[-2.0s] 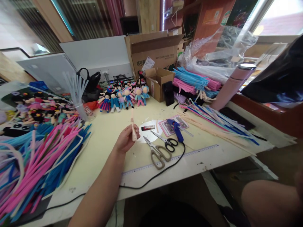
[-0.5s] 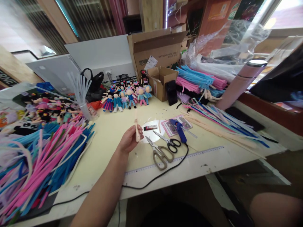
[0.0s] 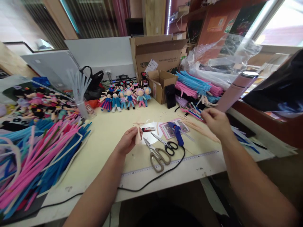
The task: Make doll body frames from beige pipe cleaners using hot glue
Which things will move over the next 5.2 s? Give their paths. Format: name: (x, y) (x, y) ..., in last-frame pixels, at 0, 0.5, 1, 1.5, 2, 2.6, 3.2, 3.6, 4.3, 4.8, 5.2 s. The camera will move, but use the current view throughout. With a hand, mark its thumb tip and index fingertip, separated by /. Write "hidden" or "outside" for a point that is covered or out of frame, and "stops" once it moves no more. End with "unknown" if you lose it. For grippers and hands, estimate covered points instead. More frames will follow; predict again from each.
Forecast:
single beige pipe cleaner: hidden hidden hidden hidden (223, 126) hidden hidden hidden hidden hidden (203, 134)
bunch of beige pipe cleaners: (203, 129) (203, 129) (203, 129) (203, 129) (203, 129) (203, 129) (203, 129) (203, 129) (203, 129) (210, 136) (191, 136)
right hand: (205, 113)/(203, 116) (195, 121)/(195, 123) (192, 123)/(191, 124) (194, 125)/(191, 125) (199, 108)/(203, 109) (159, 164)/(160, 165) (197, 127)/(199, 121) (203, 126)/(203, 128) (197, 123)/(195, 124) (193, 128)/(194, 131) (195, 126)/(195, 126)

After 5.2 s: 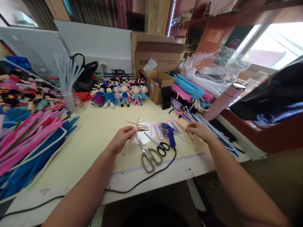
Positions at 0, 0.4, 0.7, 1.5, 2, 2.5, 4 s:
single beige pipe cleaner: (193, 137) (208, 132) (197, 152) (140, 125) (140, 126) (139, 134) hidden
right hand: (187, 128)/(186, 129) (203, 120)/(203, 120) (191, 141)/(193, 147) (144, 124)/(146, 126) (143, 127)/(145, 128) (141, 128)/(141, 129) (139, 128)/(141, 123)

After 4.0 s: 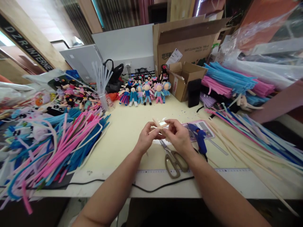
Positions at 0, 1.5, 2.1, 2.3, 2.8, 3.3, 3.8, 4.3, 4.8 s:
beige pipe cleaner doll frame: (160, 129) (161, 131) (163, 136) (164, 136) (165, 139) (164, 140) (162, 145) stops
left hand: (160, 129)/(159, 127) (161, 130)/(159, 130) (160, 130)/(159, 131) (160, 130)/(159, 131) (161, 132)/(161, 132) (160, 133)/(160, 130) (160, 135)/(159, 132) stops
right hand: (163, 129)/(165, 122) (164, 131)/(163, 124) (166, 130)/(167, 131) (165, 129)/(167, 131) (163, 131)/(165, 132) (163, 131)/(164, 130) (162, 133)/(163, 134) (165, 133)/(163, 135) (165, 135)/(161, 136)

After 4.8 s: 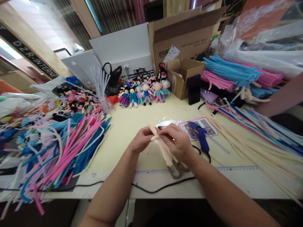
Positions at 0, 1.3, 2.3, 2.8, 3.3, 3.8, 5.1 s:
beige pipe cleaner doll frame: (161, 144) (166, 129) (165, 127) (166, 128) (166, 127) (167, 127) (164, 127)
left hand: (158, 137)/(158, 134) (159, 132)/(159, 130) (158, 131)/(158, 129) (158, 131)/(159, 130) (155, 133)/(163, 129) (154, 127)/(157, 130) (157, 131)/(158, 131)
right hand: (163, 135)/(160, 137) (158, 131)/(157, 134) (157, 131)/(156, 130) (158, 131)/(159, 133) (160, 129)/(165, 133) (160, 131)/(163, 136) (160, 129)/(162, 133)

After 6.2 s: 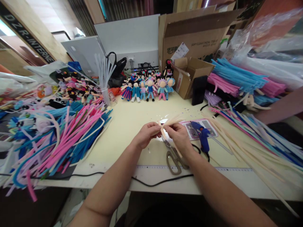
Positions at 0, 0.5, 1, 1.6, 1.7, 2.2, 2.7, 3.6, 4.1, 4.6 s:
left hand: (162, 127)/(160, 130) (163, 129)/(161, 130) (162, 128)/(158, 129) (159, 130)/(161, 128) (158, 130)/(160, 120) (162, 125)/(162, 130) (163, 128)/(158, 130) (158, 123)/(162, 126) (163, 127)/(158, 129) (162, 130)/(163, 131)

